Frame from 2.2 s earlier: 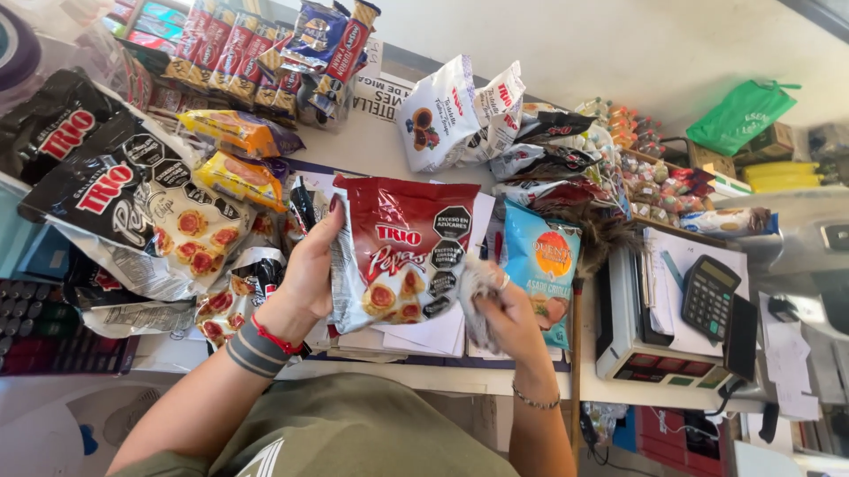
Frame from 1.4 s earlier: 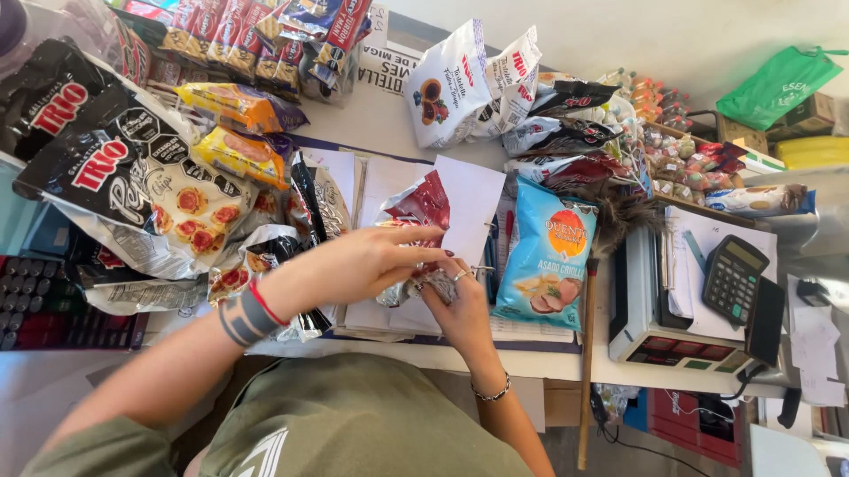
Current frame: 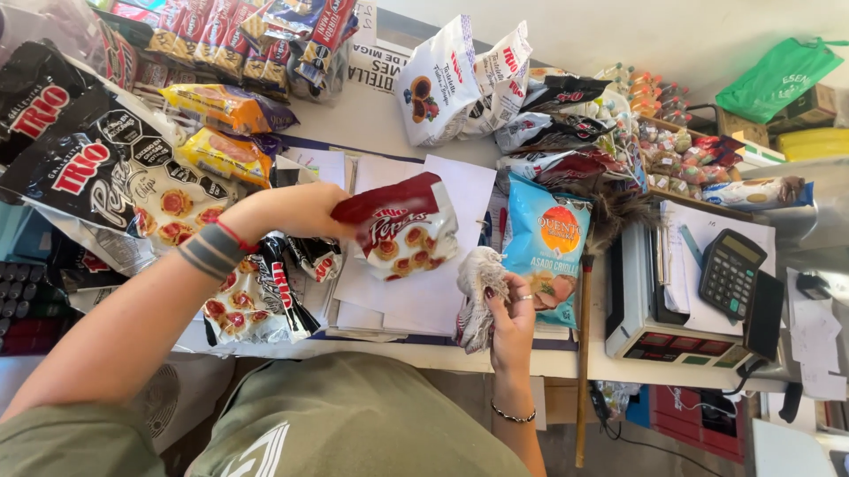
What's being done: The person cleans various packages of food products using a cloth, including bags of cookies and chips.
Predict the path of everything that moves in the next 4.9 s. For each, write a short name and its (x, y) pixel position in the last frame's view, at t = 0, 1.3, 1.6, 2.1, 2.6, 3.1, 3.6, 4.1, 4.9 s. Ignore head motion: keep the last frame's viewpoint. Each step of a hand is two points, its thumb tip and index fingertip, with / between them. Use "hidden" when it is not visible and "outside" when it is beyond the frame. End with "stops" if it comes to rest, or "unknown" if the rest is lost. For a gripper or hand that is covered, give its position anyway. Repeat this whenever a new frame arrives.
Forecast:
red and white Trio Pepas cookie bag: (402, 228) (414, 221) (412, 239) (427, 234) (407, 197) (420, 181) (388, 162) (375, 170) (404, 214)
white knitted cleaning cloth: (480, 294) (490, 281) (460, 223) (528, 202) (496, 242) (496, 257) (428, 321) (399, 327) (493, 277)
left hand: (362, 243)/(365, 231) (385, 195)/(409, 219) (408, 228)/(419, 236) (393, 192)/(412, 228) (336, 161)/(378, 171) (333, 168)/(372, 169) (300, 158)/(338, 144) (291, 158)/(333, 146) (379, 192)/(402, 221)
right hand: (489, 291)/(502, 276) (492, 303)/(496, 277) (461, 252)/(452, 213) (530, 224)/(532, 187) (481, 283)/(480, 255) (467, 283)/(487, 258) (430, 303)/(426, 285) (434, 319)/(421, 296) (510, 287)/(502, 265)

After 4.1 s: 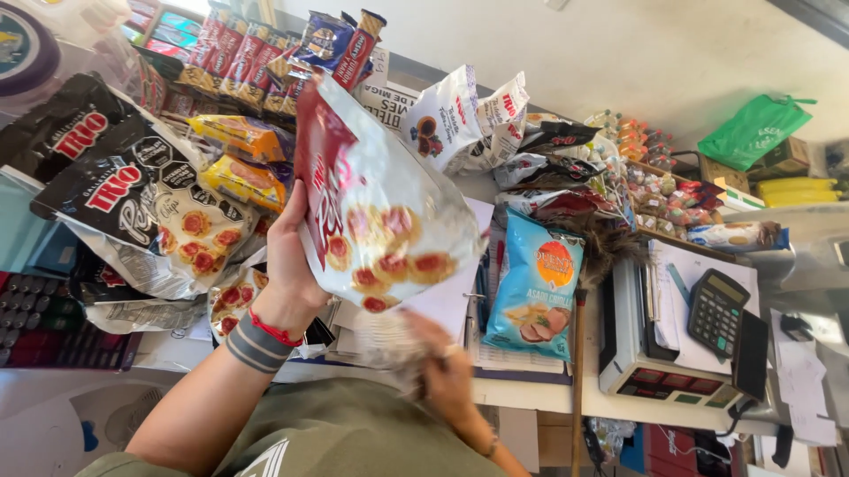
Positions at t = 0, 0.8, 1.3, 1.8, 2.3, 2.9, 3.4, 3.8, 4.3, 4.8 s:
red and white Trio Pepas cookie bag: (381, 199) (405, 241) (376, 278) (374, 266) (435, 189) (401, 171) (401, 166) (390, 178) (406, 97) (404, 117)
white knitted cleaning cloth: (395, 350) (487, 304) (432, 284) (454, 321) (428, 263) (435, 261) (423, 262) (430, 341) (422, 338) (416, 346)
left hand: (303, 185)/(342, 176) (383, 219)/(403, 247) (396, 253)/(393, 214) (390, 257)/(372, 285) (452, 199)/(434, 231) (447, 198)/(436, 231) (436, 191)/(422, 228) (410, 136)/(387, 161) (419, 126)/(422, 130) (335, 194)/(314, 198)
right hand: (430, 343)/(418, 320) (504, 314)/(496, 292) (453, 292)/(444, 267) (471, 321)/(465, 293) (424, 286)/(419, 258) (443, 288)/(428, 264) (431, 290)/(421, 257) (448, 360)/(435, 323) (446, 356)/(430, 321) (435, 359)/(422, 328)

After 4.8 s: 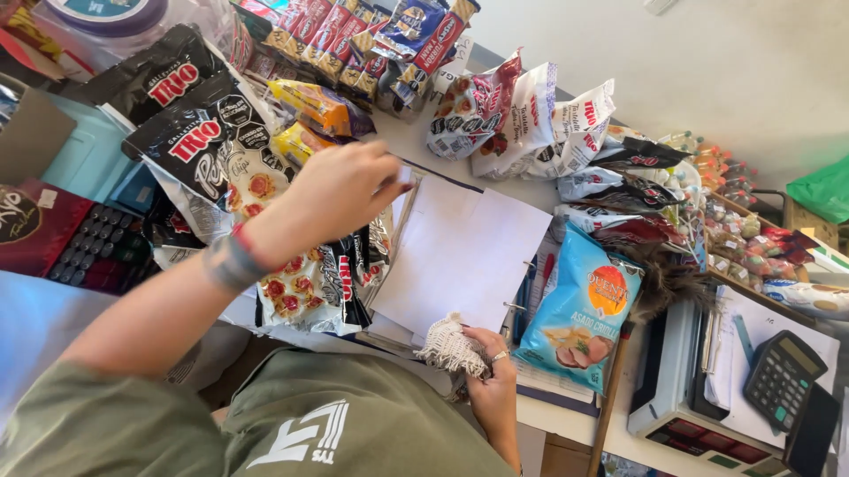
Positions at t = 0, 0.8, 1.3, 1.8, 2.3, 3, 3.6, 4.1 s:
white knitted cleaning cloth: (452, 350) (437, 361) (503, 356) (444, 290) (521, 265) (460, 301) (488, 322) (470, 318)
black Trio Pepas Chips cookie bag: (375, 245) (372, 231) (419, 258) (520, 267) (455, 291) (480, 295) (468, 280) (453, 259)
left hand: (406, 183)/(384, 182) (367, 253)/(355, 270) (368, 197)/(395, 182) (445, 271)/(454, 253) (435, 255)/(453, 252) (466, 277)/(483, 267) (454, 248)/(474, 245) (428, 212)/(442, 206)
right hand: (468, 367)/(462, 333) (461, 380)/(438, 352) (525, 350)/(527, 332) (441, 336)/(425, 302) (531, 292)/(525, 255) (461, 339)/(444, 312) (494, 360)/(492, 330) (483, 344)/(493, 302)

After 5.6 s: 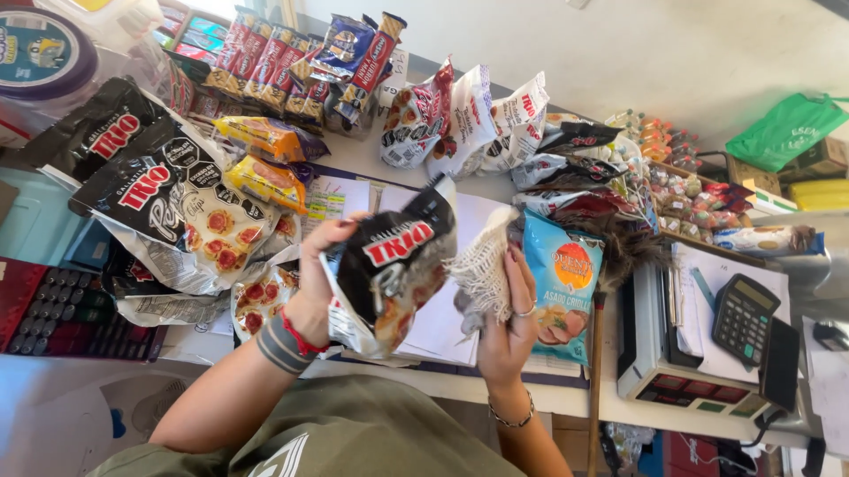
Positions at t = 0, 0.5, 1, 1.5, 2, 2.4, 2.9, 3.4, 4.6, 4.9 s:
white knitted cleaning cloth: (483, 272) (455, 309) (449, 317) (439, 273) (420, 266) (423, 322) (421, 304) (428, 332) (452, 274) (511, 257)
black Trio Pepas Chips cookie bag: (391, 272) (379, 291) (363, 327) (396, 281) (422, 219) (403, 206) (449, 250) (423, 268) (424, 244) (421, 245)
left hand: (354, 225)/(369, 213) (333, 240)/(346, 238) (335, 262)/(351, 266) (374, 216)/(393, 208) (437, 205)/(411, 233) (419, 157)/(393, 200) (459, 207)/(429, 235) (410, 223)/(440, 227) (432, 216)/(444, 222) (426, 193)/(432, 215)
right hand: (488, 298)/(498, 257) (446, 301)/(443, 278) (435, 320)/(419, 325) (450, 310)/(458, 272) (461, 297)/(450, 271) (451, 333)/(427, 311) (421, 290)/(464, 255) (425, 325)/(447, 276) (469, 282)/(451, 264) (517, 277)/(515, 245)

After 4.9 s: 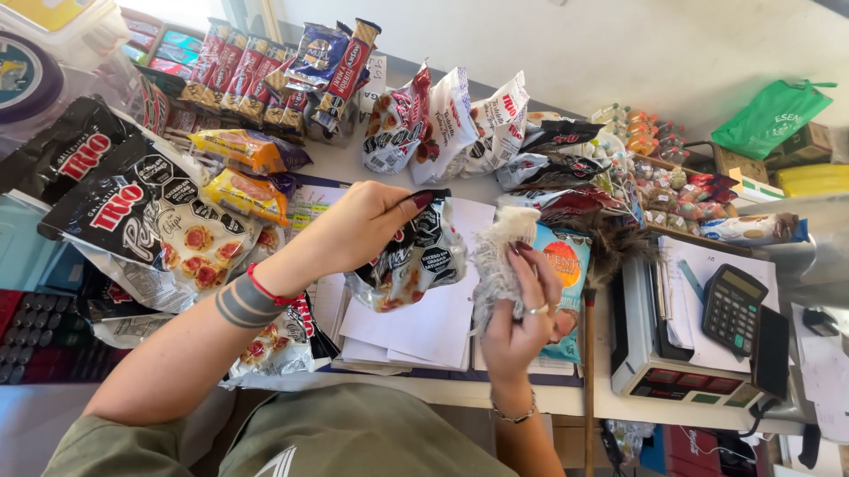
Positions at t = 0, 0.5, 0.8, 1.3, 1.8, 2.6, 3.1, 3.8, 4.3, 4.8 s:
white knitted cleaning cloth: (500, 262) (435, 243) (395, 302) (414, 331) (458, 346) (430, 307) (444, 237) (418, 304) (378, 303) (400, 309)
black Trio Pepas Chips cookie bag: (409, 254) (406, 257) (399, 241) (385, 246) (393, 220) (423, 212) (475, 228) (416, 214) (421, 164) (424, 190)
left hand: (411, 202)/(418, 223) (430, 203)/(428, 232) (416, 207)/(413, 228) (363, 292)/(367, 225) (371, 204)/(384, 188) (386, 163)/(428, 185) (432, 201)/(442, 215) (364, 160)/(409, 173) (347, 143)/(395, 141) (342, 150)/(391, 154)
right hand: (507, 282)/(503, 250) (433, 273)/(417, 251) (415, 314)/(387, 309) (445, 334)/(417, 321) (464, 314)/(444, 303) (432, 327)/(421, 301) (404, 285)/(406, 240) (397, 326)/(383, 312) (392, 295)/(406, 264) (414, 272)/(406, 262)

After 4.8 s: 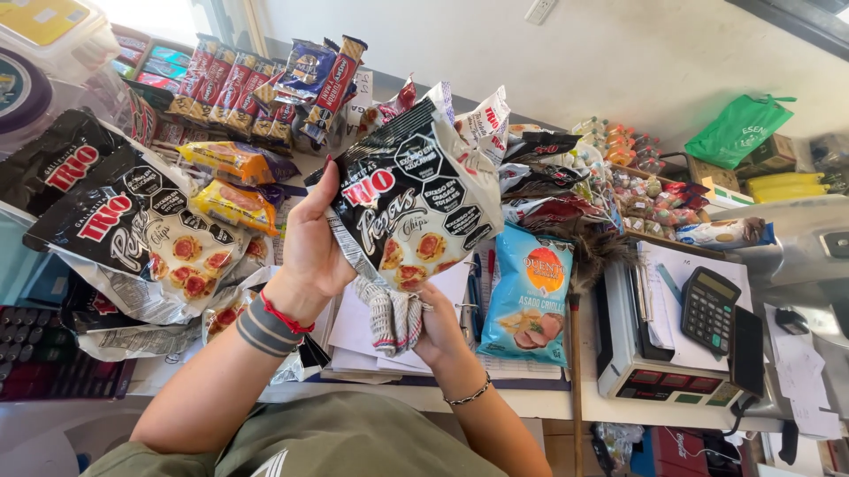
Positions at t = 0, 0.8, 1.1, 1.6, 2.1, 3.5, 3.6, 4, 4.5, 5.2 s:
white knitted cleaning cloth: (391, 315) (469, 263) (449, 209) (408, 309) (399, 293) (551, 272) (515, 237) (489, 289) (459, 352) (471, 364)
black Trio Pepas Chips cookie bag: (414, 196) (399, 231) (389, 250) (400, 201) (407, 188) (419, 288) (426, 314) (422, 332) (410, 247) (422, 188)
left hand: (334, 158)/(381, 162) (359, 177)/(391, 186) (430, 180)/(429, 202) (405, 135)/(418, 167) (412, 141)/(415, 153) (436, 242)/(457, 263) (449, 261)/(462, 273) (446, 253)/(451, 272) (371, 159)/(392, 190) (402, 140)/(400, 128)
right hand: (405, 278)/(397, 268) (489, 264)/(463, 252) (461, 259)/(453, 223) (437, 302)/(410, 292) (403, 316)/(377, 301) (502, 297)/(480, 299) (499, 299)/(480, 299) (474, 305)/(465, 292) (462, 323)/(454, 290) (492, 345)/(487, 329)

